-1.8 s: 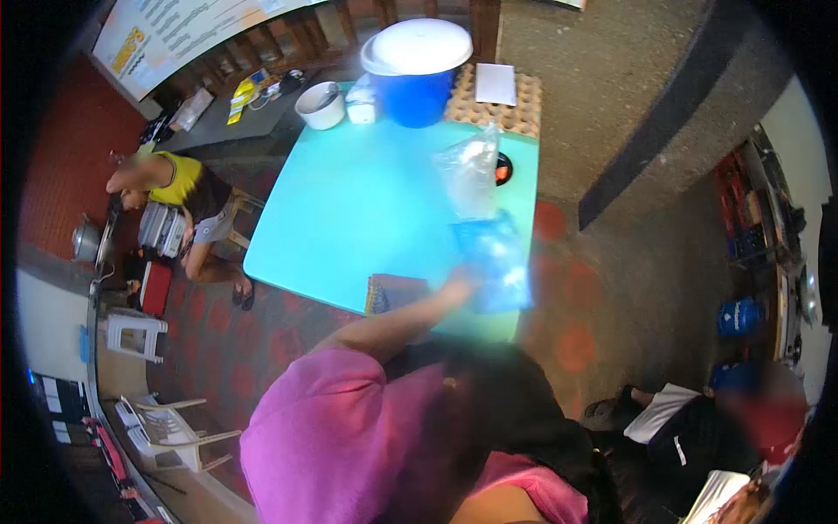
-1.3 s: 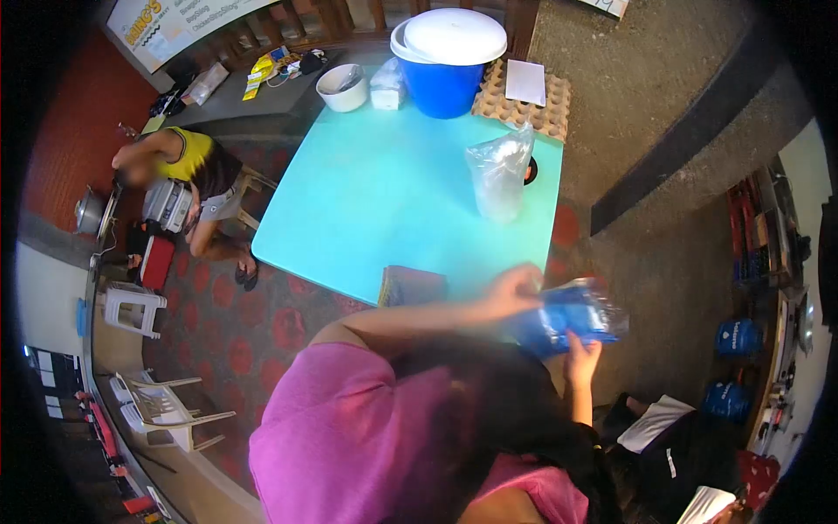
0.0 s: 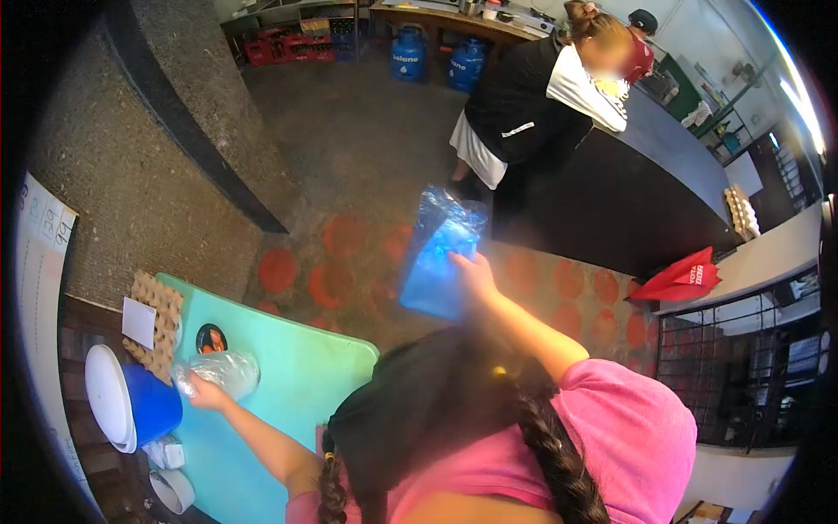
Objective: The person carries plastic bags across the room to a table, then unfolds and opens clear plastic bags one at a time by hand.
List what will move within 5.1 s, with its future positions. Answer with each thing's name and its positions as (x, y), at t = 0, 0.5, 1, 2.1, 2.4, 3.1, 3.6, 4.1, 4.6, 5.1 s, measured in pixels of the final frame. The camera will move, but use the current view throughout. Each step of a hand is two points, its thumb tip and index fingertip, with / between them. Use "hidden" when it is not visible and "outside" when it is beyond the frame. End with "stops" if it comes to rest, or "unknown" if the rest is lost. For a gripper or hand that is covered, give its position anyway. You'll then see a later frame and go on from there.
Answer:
flat blue pack of plastic bags: (443, 254) (465, 267) (547, 270) (496, 177) (486, 139) (399, 24) (370, 11) outside outside outside
clear bag with white contents: (220, 375) (269, 398) (314, 419) (268, 415) (267, 435) hidden hidden hidden hidden (267, 383)
left hand: (188, 367)/(188, 368) (230, 396)/(227, 397) (273, 406)/(262, 416) (296, 393)/(281, 388) (298, 406)/(286, 407) (313, 195)/(311, 206) (369, 30)/(365, 29) (406, 2)/outside outside outside
right hand: (451, 250)/(446, 249) (470, 263)/(465, 261) (552, 267)/(545, 267) (502, 175)/(499, 178) (496, 138)/(493, 137) (406, 26)/(405, 29) (381, 11)/(380, 12) outside outside outside

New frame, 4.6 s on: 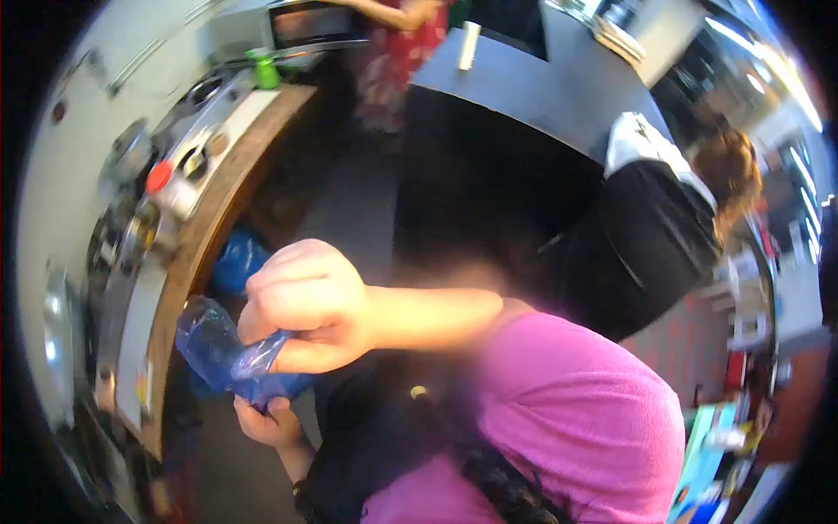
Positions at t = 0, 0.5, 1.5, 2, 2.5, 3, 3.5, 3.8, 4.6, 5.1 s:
flat blue pack of plastic bags: (242, 356) (230, 225) (206, 251) (247, 423) (353, 521) (224, 348) (198, 207) (225, 157) (284, 99) (208, 177)
left hand: (275, 393)/(248, 379) (221, 243)/(222, 238) (231, 262)/(241, 257) (259, 408)/(268, 409) (297, 479)/(301, 477) (214, 330)/(216, 328) (194, 216)/(200, 189) (217, 167)/(240, 157) (165, 110)/(174, 109) (89, 203)/(107, 204)
right hand: (252, 363)/(267, 336) (220, 246)/(198, 181) (191, 230)/(189, 214) (245, 444)/(252, 419) outside (232, 340)/(246, 340) (200, 205)/(212, 209) (229, 155)/(237, 156) (288, 100)/(297, 102) (212, 179)/(221, 180)

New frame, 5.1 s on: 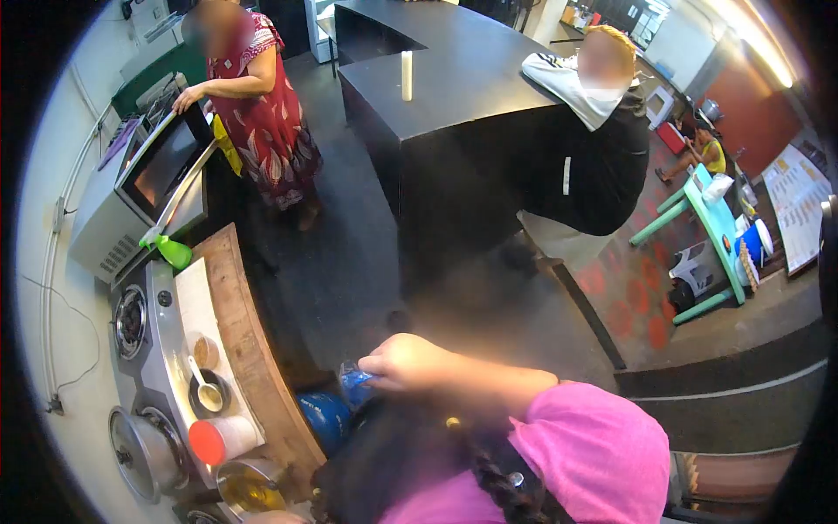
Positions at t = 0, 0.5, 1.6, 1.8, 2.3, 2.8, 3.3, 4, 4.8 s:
flat blue pack of plastic bags: (356, 385) (444, 460) (613, 487) (610, 479) (595, 461) (605, 460) (633, 470) outside outside
left hand: outside outside (614, 486)/(618, 464) (595, 479)/(600, 469) (585, 465)/(590, 456) (581, 457)/(583, 452) (601, 474)/(609, 473) (605, 501)/(609, 501) outside
right hand: (367, 382)/(376, 371) (456, 455)/(466, 440) (621, 488)/(625, 480) (627, 483)/(631, 469) (618, 446)/(618, 442) (629, 449)/(628, 445) (660, 467)/(658, 455) (655, 505)/(656, 501) outside

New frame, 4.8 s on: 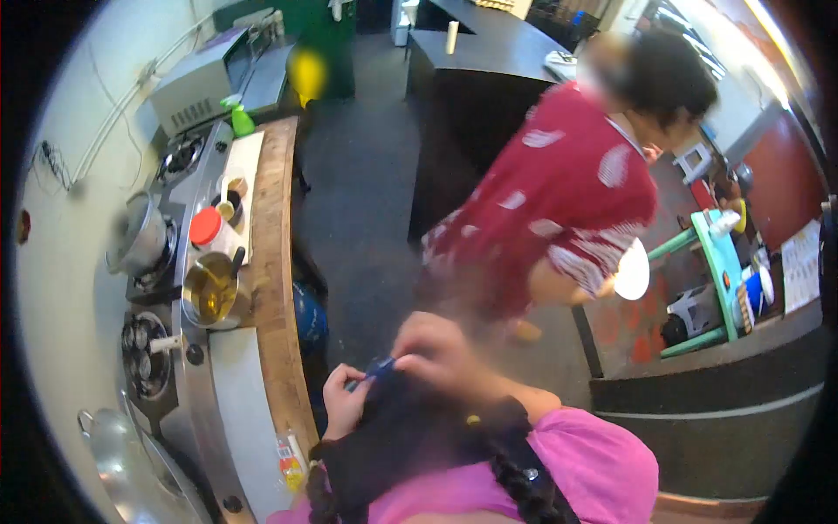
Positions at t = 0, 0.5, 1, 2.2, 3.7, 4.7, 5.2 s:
flat blue pack of plastic bags: (373, 373) (389, 234) (387, 111) (369, 41) (404, 23) (403, 18) (401, 5)
bulky blue pack of plastic bags: hidden hidden hidden hidden hidden (437, 30) (419, 13)
left hand: (370, 377)/(361, 378) (379, 236)/(376, 234) (377, 123)/(374, 122) (370, 38)/(370, 40) (405, 19)/(403, 23) (405, 15)/(405, 18) (404, 4)/(404, 7)
right hand: (398, 360)/(400, 343) (391, 211)/(390, 206) (392, 104)/(382, 88) (396, 57)/(398, 58) (482, 59)/(489, 58) (437, 30)/(440, 28) (416, 12)/(422, 11)

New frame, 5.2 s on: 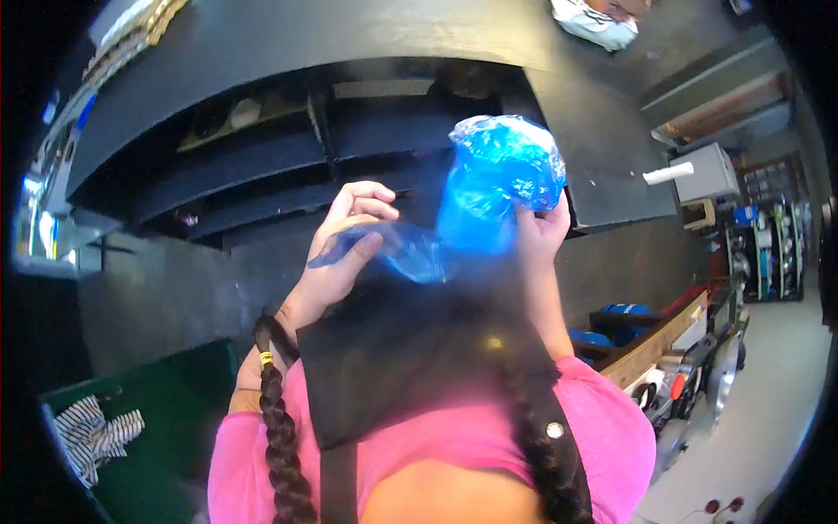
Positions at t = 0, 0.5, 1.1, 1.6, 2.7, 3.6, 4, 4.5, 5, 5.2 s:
flat blue pack of plastic bags: (390, 249) (662, 339) (689, 328) (660, 251) (612, 185) (626, 95) (625, 54) (625, 23) outside outside
bulky blue pack of plastic bags: (500, 181) (648, 286) (696, 338) (713, 282) (697, 195) (674, 108) (655, 67) (633, 32) (615, 0) outside
left hand: (386, 234)/(392, 238) (673, 319)/(678, 312) (691, 340)/(697, 343) (670, 233)/(666, 234) (612, 173)/(607, 173) (626, 92)/(623, 92) (625, 51)/(624, 54) (624, 23)/(623, 20) outside outside
right hand: (512, 191)/(530, 167) (665, 310)/(668, 294) (720, 348)/(716, 340) (734, 282)/(726, 281) (715, 189)/(712, 188) (686, 99)/(683, 99) (668, 60)/(669, 63) (639, 20)/(637, 22) outside outside

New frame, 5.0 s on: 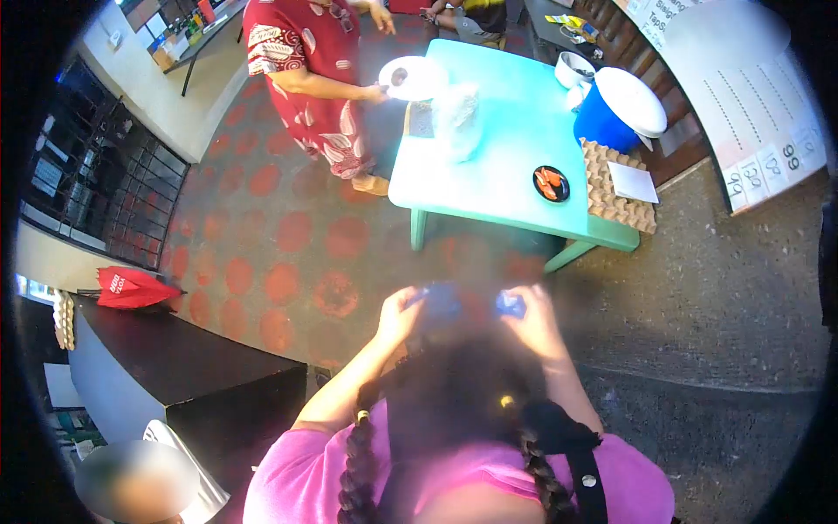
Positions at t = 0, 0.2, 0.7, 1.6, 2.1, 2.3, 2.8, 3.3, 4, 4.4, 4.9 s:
flat blue pack of plastic bags: (436, 303) (419, 264) (416, 215) (463, 191) (482, 187) (474, 168) (498, 178) (514, 168) (503, 151) (455, 165) (464, 167)
bulky blue pack of plastic bags: (511, 305) (508, 260) (502, 149) (499, 173) (501, 157) stops
folded clear plastic bag: hidden hidden hidden hidden hidden hidden hidden hidden hidden (576, 185) (497, 206)
left hand: (425, 294)/(424, 301) (407, 258)/(409, 261) (407, 220)/(401, 221) (451, 192)/(439, 185) (481, 178)/(475, 172) (471, 170)/(458, 163) (466, 196)/(458, 194) (477, 174)/(479, 163) (473, 166)/(469, 156) (425, 169)/(424, 157) (433, 164)/(439, 154)
right hand: (508, 314)/(514, 292) (519, 259)/(520, 249) (505, 165)/(503, 159) (496, 178)/(483, 160) (494, 172)/(484, 161) (489, 165)/(484, 158) (514, 138)/(510, 137) (528, 147)/(514, 140) (532, 143)/(531, 141) (588, 153)/(582, 153) (493, 176)/(508, 160)

